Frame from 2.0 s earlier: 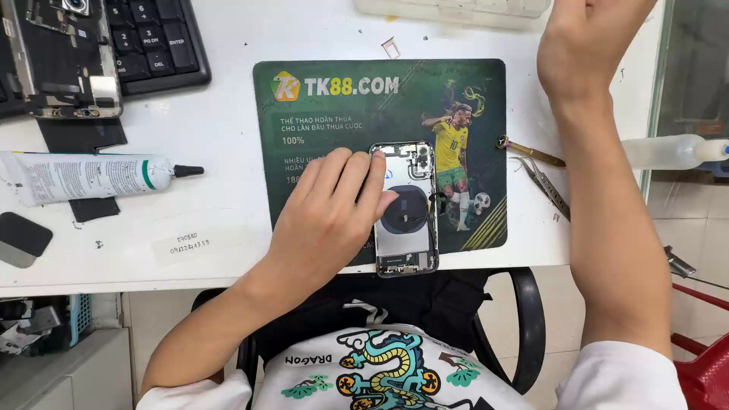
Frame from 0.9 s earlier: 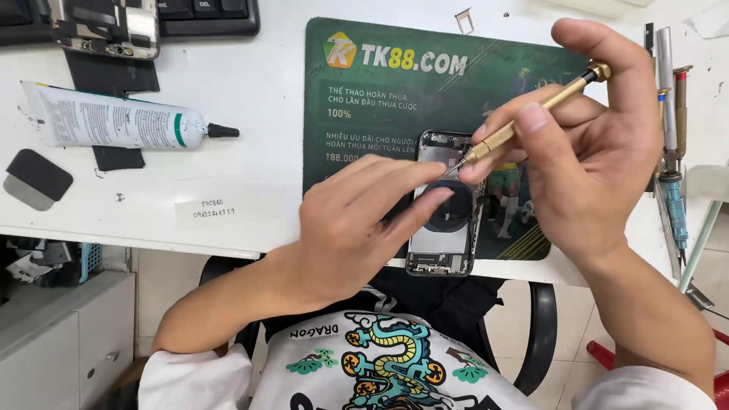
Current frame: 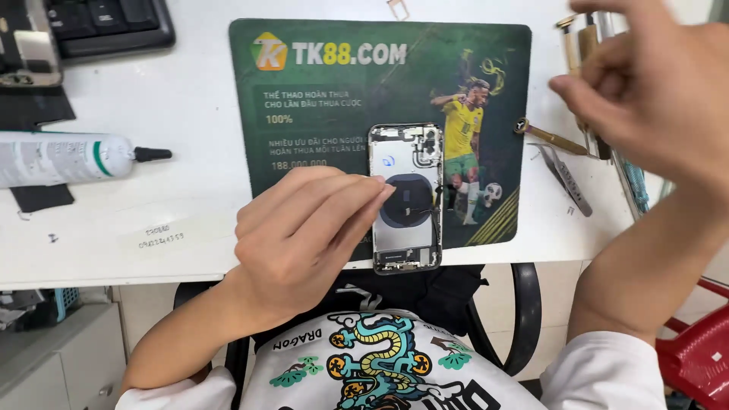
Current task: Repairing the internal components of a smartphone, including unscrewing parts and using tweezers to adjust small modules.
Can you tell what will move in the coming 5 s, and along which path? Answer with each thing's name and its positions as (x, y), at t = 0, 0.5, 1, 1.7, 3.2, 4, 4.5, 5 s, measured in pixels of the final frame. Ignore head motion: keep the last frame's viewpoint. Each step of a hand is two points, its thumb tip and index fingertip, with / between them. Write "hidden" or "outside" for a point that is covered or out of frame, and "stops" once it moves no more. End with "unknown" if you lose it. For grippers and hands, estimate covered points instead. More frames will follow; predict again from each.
brass screwdriver with purple band: (558, 140) (560, 140) (624, 122) (437, 125) (428, 131) (425, 105) (418, 105) (401, 121)
right hand: (556, 80)/(577, 12) (558, 133)/(563, 116) (651, 106)/(600, 98) (421, 151)/(480, 48) (413, 156)/(463, 60) (416, 122)/(470, 58) (412, 122)/(462, 55) (402, 128)/(432, 84)

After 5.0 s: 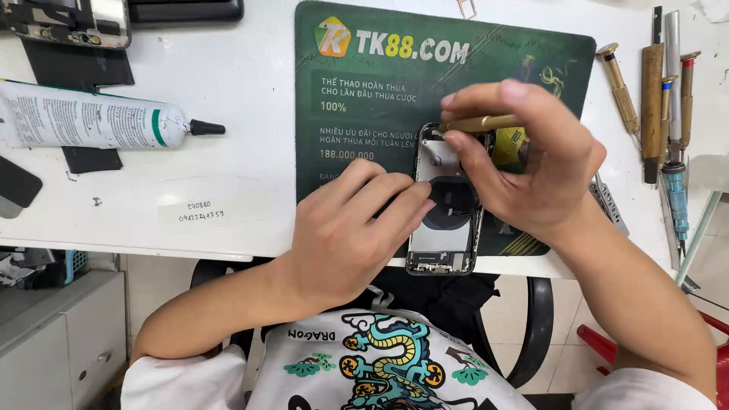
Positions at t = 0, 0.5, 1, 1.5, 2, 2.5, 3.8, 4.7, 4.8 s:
brass screwdriver with purple band: (483, 123) (497, 129) (518, 147) (521, 153) (526, 160) (489, 160) (594, 83) (559, 136) (559, 136)
left hand: (431, 194)/(422, 188) (435, 196)/(424, 189) (436, 200)/(425, 194) (436, 201)/(427, 192) (435, 202)/(426, 191) (435, 201)/(426, 192) (447, 203)/(434, 144) (441, 204)/(430, 154) (441, 204)/(430, 154)
right hand: (458, 131)/(512, 88) (469, 130)/(454, 111) (458, 142)/(464, 109) (460, 142)/(455, 117) (467, 137)/(465, 99) (470, 141)/(466, 109) (559, 120)/(578, 35) unknown

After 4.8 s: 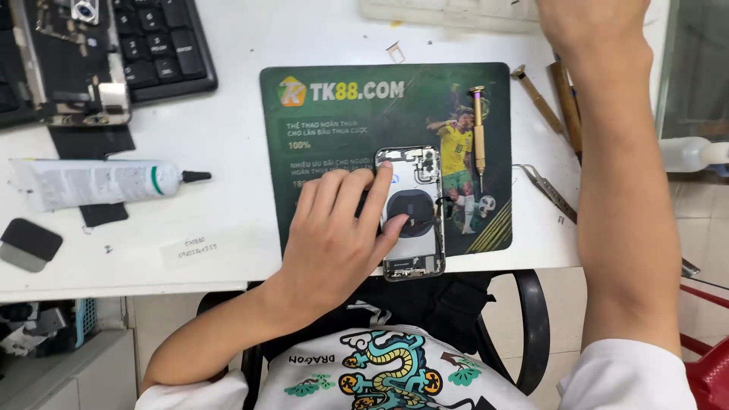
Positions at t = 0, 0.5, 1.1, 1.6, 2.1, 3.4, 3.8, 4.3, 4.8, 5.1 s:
tiny dark metal phone part: hidden hidden hidden (504, 61) (397, 205) (412, 254) (413, 252) (417, 263) (431, 266) (429, 263)
left hand: (405, 211)/(387, 170) (402, 213)/(386, 172) (399, 211)/(383, 173) (398, 218)/(389, 191) (395, 223)/(388, 215) (387, 277)/(404, 261) (384, 276)/(403, 258) (407, 279)/(402, 264) (389, 266)/(405, 260) (393, 264)/(407, 257)

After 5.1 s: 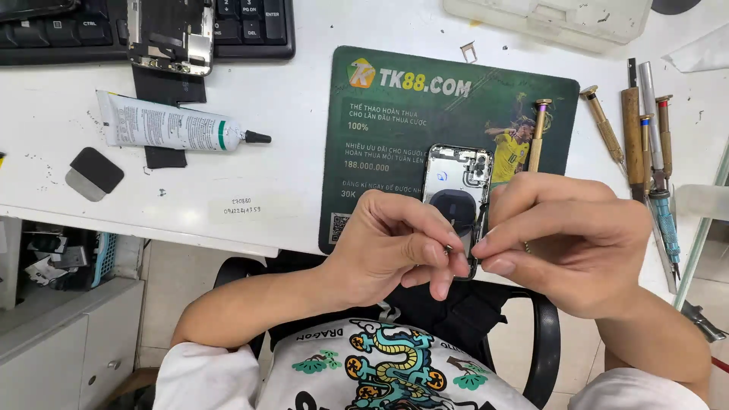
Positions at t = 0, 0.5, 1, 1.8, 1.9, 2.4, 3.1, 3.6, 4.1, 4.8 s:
tiny dark metal phone part: (474, 257) (470, 260) (466, 268) (471, 261) (473, 262) (475, 246) (468, 246) (474, 244) (462, 210) (442, 146)
left hand: (443, 250)/(457, 246) (465, 271)/(467, 262) (460, 284)/(456, 263) (466, 272)/(468, 258) (464, 271)/(466, 257) (462, 264)/(473, 254) (456, 254)/(463, 237) (464, 254)/(466, 239) (451, 220)/(460, 203) (438, 208)/(433, 159)
right hand: (488, 257)/(483, 242) (490, 256)/(481, 240) (480, 259)/(472, 248) (492, 256)/(487, 244) (497, 252)/(485, 246) (494, 259)/(492, 251) (481, 261)/(483, 240) (488, 268)/(483, 245) (473, 202)/(474, 204) (454, 134)/(459, 138)

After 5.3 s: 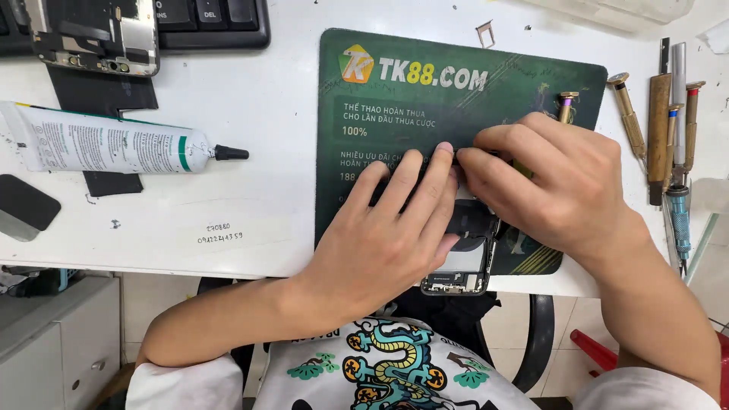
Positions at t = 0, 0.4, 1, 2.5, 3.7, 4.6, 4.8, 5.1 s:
brass screwdriver with purple band: (565, 110) (565, 110) (565, 110) (607, 125) (577, 140) stops
left hand: (453, 228)/(447, 171) (453, 227)/(449, 168) (453, 232)/(448, 169) (458, 236)/(460, 177) (462, 238)/(460, 175) (470, 258)/(456, 238) (475, 274)/(456, 252) (476, 295)/(448, 266)
right hand: (470, 156)/(473, 157) (472, 156)/(471, 158) (578, 131)/(574, 119) (614, 108)/(614, 136) (569, 128)/(589, 149) (563, 133)/(585, 148) (562, 134)/(584, 149) (606, 120)/(601, 137)

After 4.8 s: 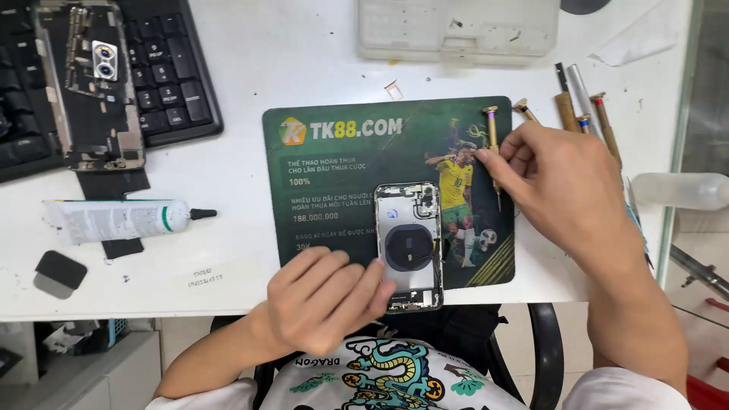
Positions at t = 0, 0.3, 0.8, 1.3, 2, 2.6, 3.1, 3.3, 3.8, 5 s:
left hand: (393, 286)/(381, 270) (396, 305)/(378, 283) (401, 284)/(374, 272) (395, 260)/(378, 240) (393, 259)/(376, 240) (393, 257)/(377, 240) (403, 313)/(379, 284) (403, 313)/(373, 285) (396, 268)/(381, 237) (392, 251)/(384, 201)
right hand: (484, 156)/(509, 165) (515, 139)/(520, 153) (525, 134)/(525, 136) (521, 136)/(519, 135) (516, 137)/(519, 136) (511, 139)/(516, 135) (508, 138)/(516, 134) (508, 137)/(516, 139) (513, 137)/(517, 133) (510, 145)/(520, 140)

